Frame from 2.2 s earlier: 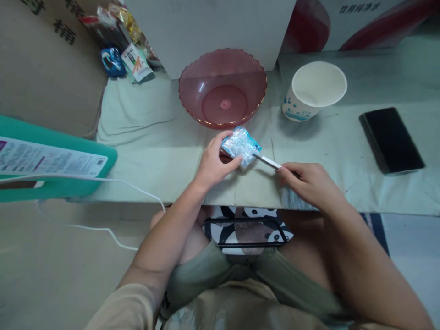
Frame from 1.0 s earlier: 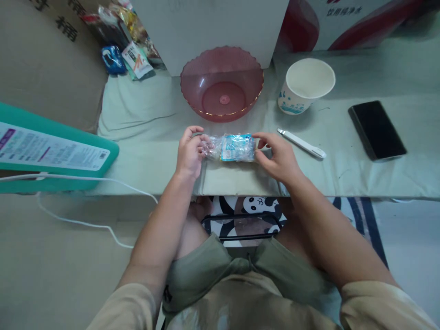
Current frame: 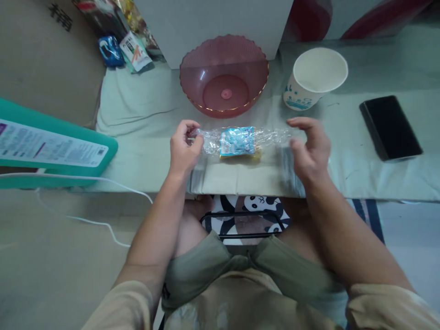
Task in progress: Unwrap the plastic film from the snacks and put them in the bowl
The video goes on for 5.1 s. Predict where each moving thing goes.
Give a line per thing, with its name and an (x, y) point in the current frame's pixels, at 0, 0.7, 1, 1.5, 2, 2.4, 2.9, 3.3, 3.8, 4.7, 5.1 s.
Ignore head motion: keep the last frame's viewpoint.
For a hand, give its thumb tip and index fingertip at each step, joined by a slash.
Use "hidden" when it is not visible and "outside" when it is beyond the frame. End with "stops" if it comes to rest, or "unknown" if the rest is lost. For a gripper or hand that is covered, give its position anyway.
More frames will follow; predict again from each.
light blue snack packet: (237, 141) (226, 148) (223, 163) (222, 167) (225, 168) (226, 164) (233, 167) (254, 65) (216, 98) stops
small yellow snack packet: (253, 155) (243, 159) (230, 151) (229, 151) (227, 149) (234, 149) (249, 160) (271, 101) (231, 70) stops
clear plastic film: (246, 141) (238, 154) (235, 159) (234, 149) (234, 158) (232, 154) (233, 153) (237, 160) (236, 161) (237, 163) (246, 162)
left hand: (203, 137)/(200, 129) (192, 132)/(194, 134) (195, 129)/(187, 130) (196, 172)/(186, 141) (201, 180)/(197, 155) (203, 166)/(199, 168) (199, 142)/(202, 146) (201, 140)/(199, 154) (205, 145)/(197, 134) (216, 204)/(222, 201) (205, 167)/(202, 167)
right hand: (287, 141)/(285, 128) (274, 179)/(272, 188) (261, 172)/(253, 164) (231, 165)/(227, 138) (227, 171)/(225, 144) (229, 169)/(231, 137) (238, 176)/(239, 162) (244, 84)/(256, 58) (255, 212)/(249, 191) (289, 183)/(298, 156) (293, 172)/(293, 177)

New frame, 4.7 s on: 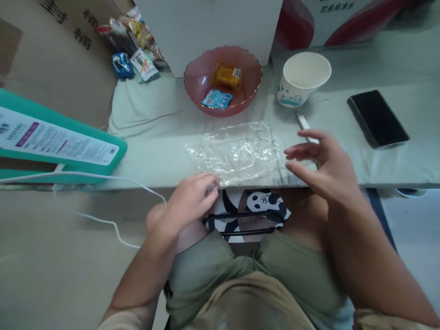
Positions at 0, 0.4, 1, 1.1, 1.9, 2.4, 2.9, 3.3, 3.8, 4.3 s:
clear plastic film: (238, 153) (246, 152) (242, 162) (245, 163) (241, 154) (233, 141) (241, 147) (241, 151) stops
left hand: (220, 191)/(225, 189) (208, 156)/(205, 158) (207, 154)/(201, 148) (212, 157)/(201, 141) (213, 148)/(214, 139) (219, 130)/(221, 135) (229, 143)/(229, 145) (217, 144)/(219, 147) (225, 145)/(215, 135) (233, 153)/(230, 150)
right hand: (285, 167)/(292, 142) (289, 157)/(290, 164) (285, 162)/(295, 144) (286, 167)/(297, 145) (243, 148)/(255, 148) (249, 156)/(251, 149) (239, 151)/(239, 148) (254, 137)/(250, 138) (260, 137)/(257, 121) (256, 136)/(260, 127)

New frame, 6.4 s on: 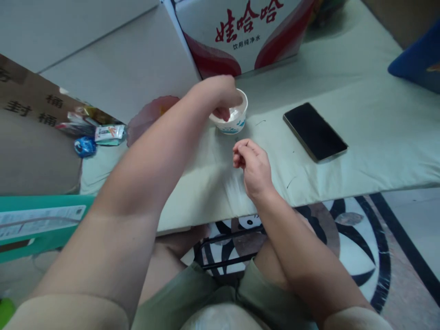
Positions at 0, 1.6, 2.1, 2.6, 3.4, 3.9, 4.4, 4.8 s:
orange-red snack packet: hidden hidden hidden hidden hidden hidden (115, 157) (109, 166)
clear plastic film: hidden hidden hidden hidden hidden hidden (114, 156) (106, 166)
paper cup with blue leaf print: hidden (41, 116) (41, 116) (41, 116) (58, 124) (72, 134) (83, 142) (83, 142)
film-wrapped dark snack with red edge: (78, 131) (78, 131) (78, 131) (78, 131) (78, 162) (106, 174) (130, 185) (130, 185)
film-wrapped white and green snack packets: (110, 135) (89, 146) (147, 173) stops
left hand: (234, 101)/(236, 99) (159, 199)/(169, 204) unknown
right hand: (237, 146)/(235, 152) (101, 139)/(106, 130) (95, 128)/(107, 115) (110, 134)/(113, 121) (54, 166)/(58, 146) unknown

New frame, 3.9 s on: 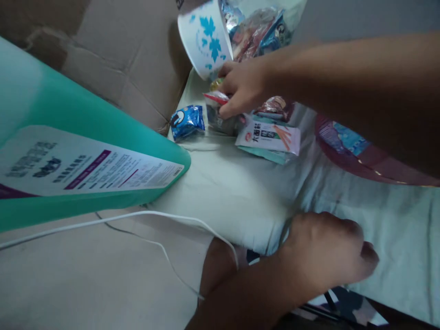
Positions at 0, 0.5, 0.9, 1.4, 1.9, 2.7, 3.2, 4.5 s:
orange-red snack packet: hidden (238, 104) (234, 115) (305, 102) outside (373, 198) (356, 191) (361, 208)
clear plastic film: hidden (238, 102) (234, 113) (306, 105) outside (401, 206) (381, 198) (400, 230)
paper cup with blue leaf print: (215, 30) (209, 54) stops
film-wrapped dark snack with red edge: (213, 119) (229, 150) stops
left hand: (367, 246)/(345, 238) (376, 244)/(350, 235) (373, 246)/(350, 237) (385, 247)/(359, 243) (411, 249)/(395, 244) (417, 226)/(411, 197) (384, 213)/(388, 188) (399, 226)/(402, 224)

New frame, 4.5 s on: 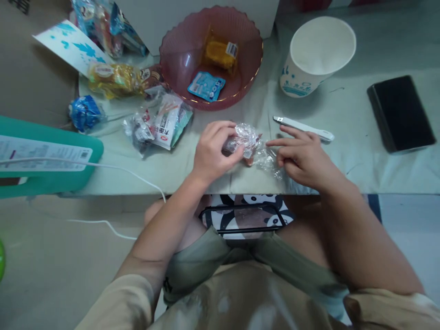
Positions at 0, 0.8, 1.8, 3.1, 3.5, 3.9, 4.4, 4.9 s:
orange-red snack packet: (243, 144) (243, 150) (240, 150) (247, 72) (202, 70) stops
clear plastic film: (253, 148) (256, 148) (228, 137) (240, 160) (240, 162) (247, 166) (238, 159) (246, 146)
left hand: (236, 143)/(236, 141) (197, 114)/(196, 124) (183, 108)/(190, 122) (203, 119)/(205, 125) (206, 127)/(206, 125) (219, 194)/(222, 180) (198, 141)/(194, 147) (198, 126)/(192, 135)
right hand: (286, 159)/(282, 167) (319, 147)/(302, 151) (259, 156)/(256, 159) (249, 91)/(269, 53) (248, 169)/(244, 167) (272, 153)/(261, 154) (282, 189)/(278, 184) (298, 153)/(297, 150)

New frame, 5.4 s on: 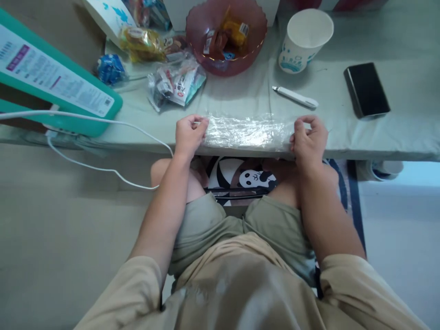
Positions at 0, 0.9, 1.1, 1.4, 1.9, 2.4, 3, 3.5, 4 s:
clear plastic film: (247, 133) (250, 124) (247, 134) (244, 129) (246, 128) (248, 122) (249, 135) (250, 137) (276, 113)
left hand: (208, 117)/(205, 122) (220, 120)/(212, 106) (222, 133)/(223, 107) (224, 123)/(206, 95) (227, 122)/(229, 124) (233, 133)/(234, 128) (240, 123)/(237, 122) (232, 119)/(233, 131) (274, 118)/(267, 111)
right hand: (292, 120)/(296, 123) (284, 119)/(298, 91) (248, 129)/(248, 103) (245, 130)/(250, 130) (256, 120)/(258, 116) (256, 132)/(252, 131) (254, 133)/(257, 131) (270, 121)/(264, 131) (279, 116)/(281, 122)

